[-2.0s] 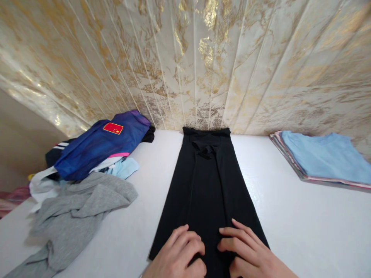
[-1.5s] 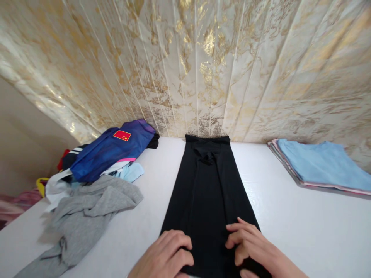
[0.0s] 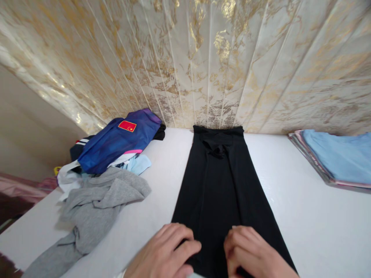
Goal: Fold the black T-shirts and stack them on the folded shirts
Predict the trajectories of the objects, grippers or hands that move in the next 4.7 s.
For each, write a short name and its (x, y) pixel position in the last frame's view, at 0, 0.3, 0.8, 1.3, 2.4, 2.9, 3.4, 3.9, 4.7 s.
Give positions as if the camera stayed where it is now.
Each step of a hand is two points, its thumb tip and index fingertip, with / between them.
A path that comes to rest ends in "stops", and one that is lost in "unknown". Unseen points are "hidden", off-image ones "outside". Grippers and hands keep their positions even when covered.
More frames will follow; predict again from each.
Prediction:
black T-shirt: (220, 195) (218, 190) (220, 172) (220, 176) (221, 177) (221, 178) stops
left hand: (194, 257)/(200, 246) (212, 194)/(212, 173) (222, 199)/(221, 195) (253, 236)/(247, 235) (278, 240)/(271, 249) (278, 237)/(274, 245) (278, 245)/(273, 246) (292, 243)/(283, 248) (289, 258)/(283, 258)

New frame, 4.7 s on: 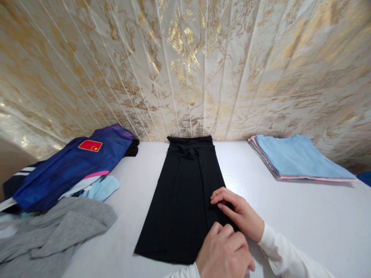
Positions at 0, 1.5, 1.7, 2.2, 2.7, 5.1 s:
black T-shirt: (190, 194) (189, 197) (188, 198) (189, 197) (189, 200) (187, 181)
left hand: (251, 261)/(245, 264) (182, 266)/(190, 260) (169, 273)/(173, 269) (169, 273)/outside (159, 273)/(165, 270) (214, 211)/(222, 206)
right hand: (219, 203)/(213, 205) (218, 277)/outside (215, 267)/(207, 269) (200, 272)/(197, 275) outside (216, 161)/(205, 153)

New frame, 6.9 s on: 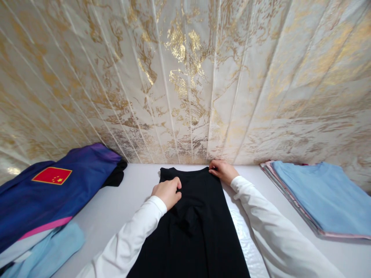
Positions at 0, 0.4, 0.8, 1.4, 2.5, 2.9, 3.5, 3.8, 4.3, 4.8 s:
black T-shirt: (192, 233) (194, 232) (195, 234) (185, 229) (193, 222) (195, 222) (195, 225) (196, 224) (195, 223) (190, 219)
left hand: (177, 192)/(178, 189) (206, 206)/(213, 193) (208, 220)/(210, 196) (162, 208)/(166, 208) (168, 228)/(174, 223) (170, 222)/(177, 222) (167, 225)/(176, 226) (169, 228)/(178, 226) (178, 229)/(186, 228) (162, 174)/(167, 172)
right hand: (210, 170)/(210, 170) (212, 168)/(210, 167) (210, 180)/(203, 174) (188, 211)/(188, 212) (215, 182)/(208, 174) (210, 189)/(201, 188) (208, 183)/(205, 185) (210, 186)/(205, 185) (215, 185)/(209, 188) (202, 184)/(203, 188)

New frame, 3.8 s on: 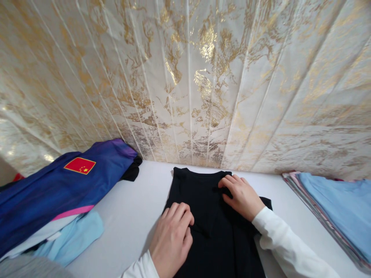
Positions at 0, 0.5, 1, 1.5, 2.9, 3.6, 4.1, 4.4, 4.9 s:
black T-shirt: (211, 230) (210, 229) (204, 224) (206, 223) (204, 225) (204, 231) (207, 249) (205, 249) (210, 230)
left hand: (184, 230)/(193, 230) (193, 233)/(201, 234) (177, 173)/(181, 172) (179, 174)/(192, 172) (172, 239)/(186, 218) (185, 256)/(184, 217) unknown
right hand: (226, 192)/(221, 190) (232, 191)/(225, 194) (218, 189)/(218, 193) (217, 190)/(213, 183) (173, 187)/(171, 174) (174, 189)/(176, 173) (180, 211)/(179, 188) (187, 208)/(185, 187) (233, 206)/(215, 199)

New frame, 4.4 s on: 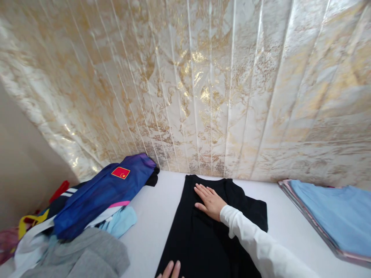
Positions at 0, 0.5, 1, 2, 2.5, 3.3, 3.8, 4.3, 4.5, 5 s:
black T-shirt: (212, 236) (214, 219) (214, 217) (216, 217) (209, 221) (212, 219) (215, 217) (210, 212) (211, 214) (212, 215)
right hand: (197, 204)/(195, 189) (232, 203)/(218, 199) (227, 191)/(223, 192) (224, 192)/(222, 191) (202, 209)/(201, 192) (212, 202)/(211, 186) (257, 199)/(256, 199) (222, 174)/(222, 174) (234, 176)/(234, 173) (236, 179)/(230, 175)

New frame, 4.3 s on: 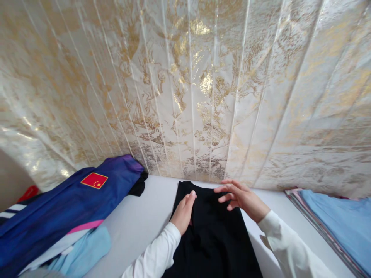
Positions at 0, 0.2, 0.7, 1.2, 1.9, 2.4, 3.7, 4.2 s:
black T-shirt: (209, 238) (210, 238) (211, 238) (210, 239) (210, 239) (204, 246) stops
left hand: (193, 194)/(199, 198) (198, 202)/(196, 193) (194, 208)/(196, 198) (192, 207)/(196, 195) (186, 209)/(198, 197) (190, 214)/(202, 212) (194, 240)/(201, 243) (181, 215)/(189, 214)
right hand: (225, 186)/(224, 185) (238, 186)/(237, 182) (239, 190)/(232, 184) (230, 188)/(223, 185) (211, 203)/(210, 191) (211, 251)/(206, 253) (234, 256)/(222, 250) (226, 253)/(215, 248)

